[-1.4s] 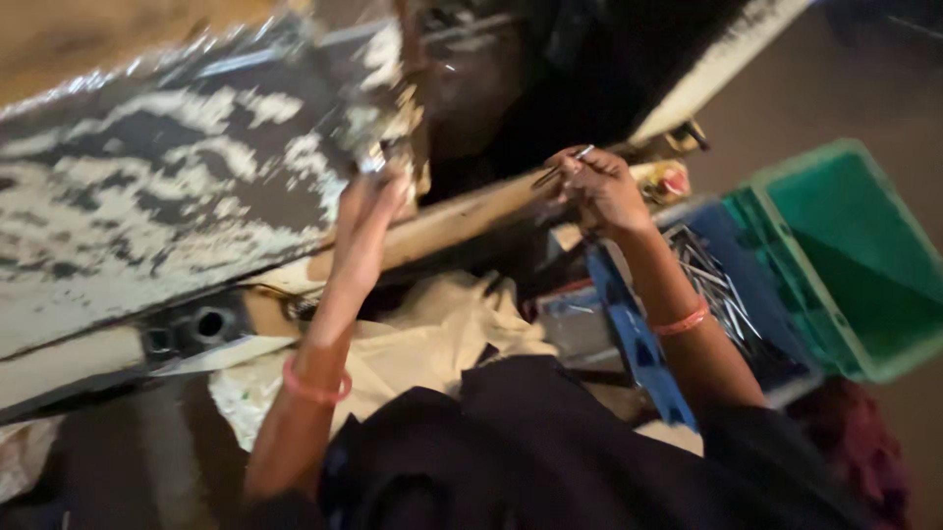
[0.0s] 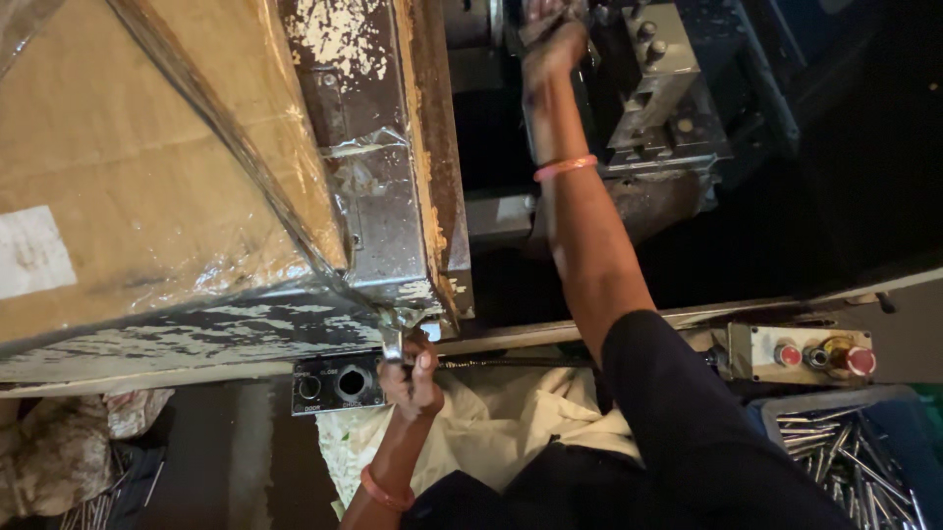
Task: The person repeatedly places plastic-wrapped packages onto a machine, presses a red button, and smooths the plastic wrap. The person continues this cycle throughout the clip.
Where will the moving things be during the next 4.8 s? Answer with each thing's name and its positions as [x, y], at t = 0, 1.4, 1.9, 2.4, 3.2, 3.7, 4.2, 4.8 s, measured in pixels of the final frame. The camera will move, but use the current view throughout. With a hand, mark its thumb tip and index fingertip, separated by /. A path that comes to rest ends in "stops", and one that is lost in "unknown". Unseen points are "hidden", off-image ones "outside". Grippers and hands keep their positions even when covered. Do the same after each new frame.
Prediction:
sliding machine door covered with plastic-wrapped cardboard: [199, 191] [231, 248] [231, 248] [231, 248] [231, 248] [233, 222] [346, 270] [492, 230]
left hand: [424, 353]/[425, 350] [437, 369]/[413, 347] [326, 383]/[313, 390] [312, 400]/[329, 422] [326, 393]/[305, 396] [414, 354]/[405, 331] [349, 333]/[322, 309] [622, 327]/[576, 273]

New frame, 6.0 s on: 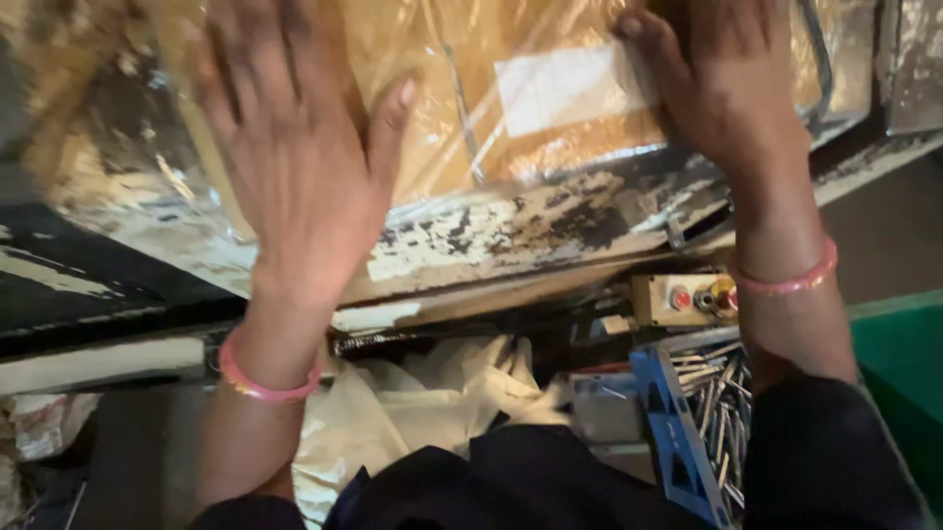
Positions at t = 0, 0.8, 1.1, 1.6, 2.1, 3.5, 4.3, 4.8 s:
right hand: [634, 38]/[665, 6] [641, 20]/outside [634, 19]/outside [638, 22]/outside [634, 20]/outside [635, 19]/outside [634, 17]/outside [638, 16]/outside

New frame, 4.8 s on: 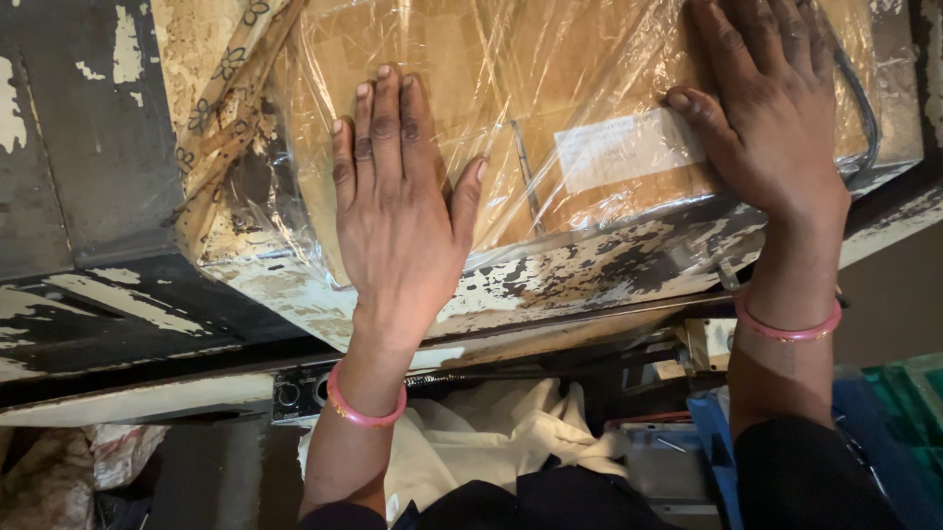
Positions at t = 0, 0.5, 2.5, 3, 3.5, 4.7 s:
sliding machine door covered with plastic-wrapped cardboard: [523, 159] [523, 159] [523, 159] [614, 250] [502, 249] [175, 150]
small steel pin: hidden hidden hidden hidden [766, 330] [510, 11]
left hand: [480, 159]/[406, 80] [481, 158]/[406, 78] [767, 270]/[760, 228] [784, 252]/[752, 256] [675, 263]/[659, 254] [407, 326]/[410, 333]
right hand: [674, 87]/outside [684, 89]/outside [802, 402]/[783, 385] [791, 391]/[789, 377] [776, 352]/[764, 333] [490, 6]/outside

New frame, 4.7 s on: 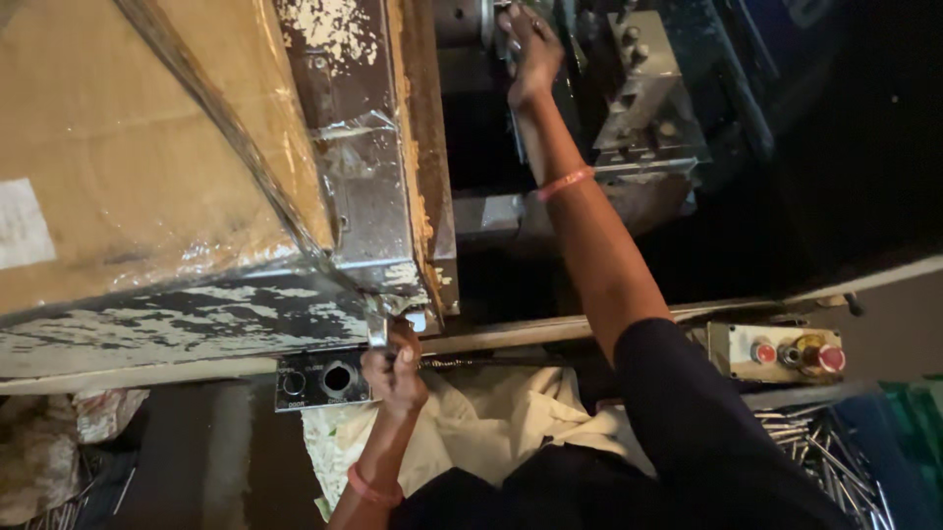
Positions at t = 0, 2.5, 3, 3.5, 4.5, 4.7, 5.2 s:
sliding machine door covered with plastic-wrapped cardboard: [184, 169] [261, 261] [261, 261] [261, 261] [319, 257] [354, 270] [500, 245]
left hand: [409, 347]/[411, 352] [328, 376]/[306, 382] [303, 410]/[301, 424] [302, 405]/[306, 410] [394, 328]/[338, 307] [351, 333]/[306, 308] [533, 331]/[479, 303]

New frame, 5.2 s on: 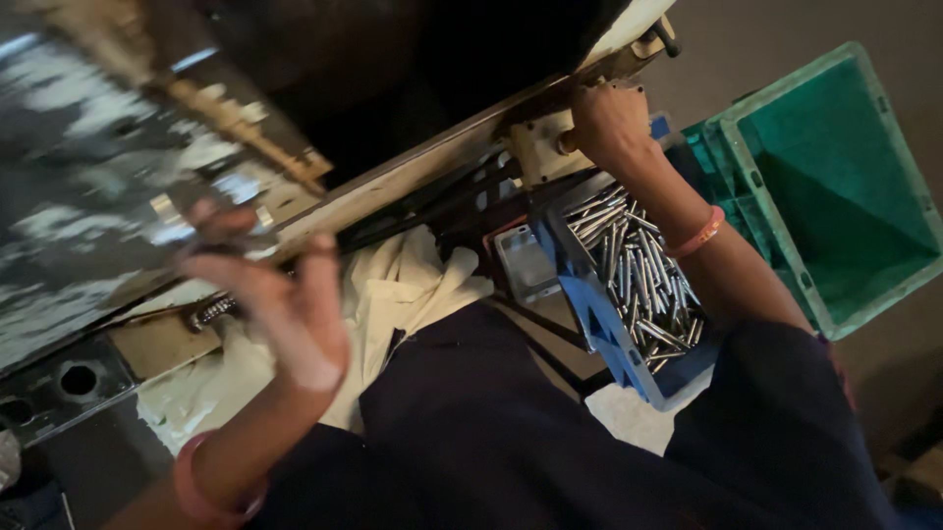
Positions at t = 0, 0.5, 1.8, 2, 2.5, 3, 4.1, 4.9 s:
sliding machine door covered with plastic-wrapped cardboard: [118, 169] [278, 92] outside stops
left hand: [319, 246]/[186, 256] [543, 165]/[496, 89] outside outside outside outside [12, 29]/outside [12, 31]/outside
right hand: [564, 143]/[579, 107] [683, 120]/[628, 110] outside outside outside outside outside outside

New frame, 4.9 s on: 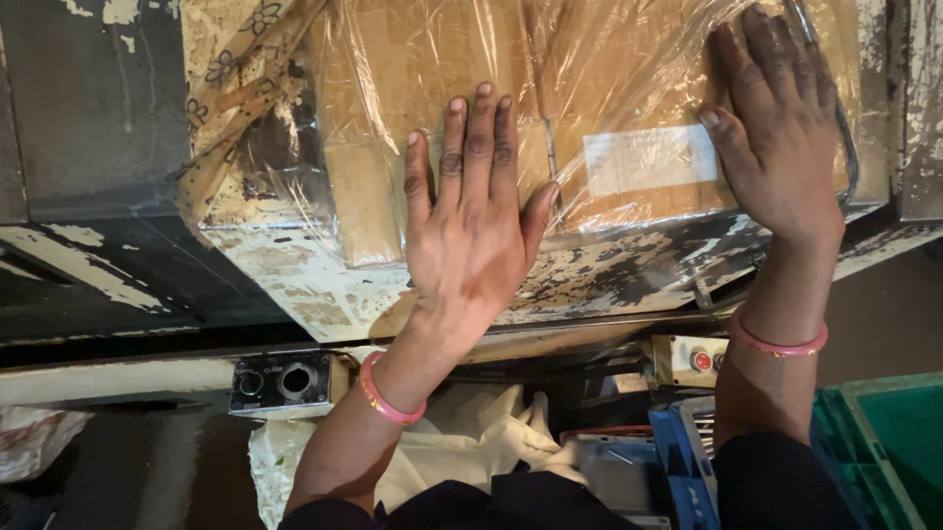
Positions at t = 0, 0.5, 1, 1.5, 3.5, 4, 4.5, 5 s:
sliding machine door covered with plastic-wrapped cardboard: [548, 159] [548, 159] [548, 159] [548, 159] [548, 159] [548, 159] [566, 252] [489, 216]

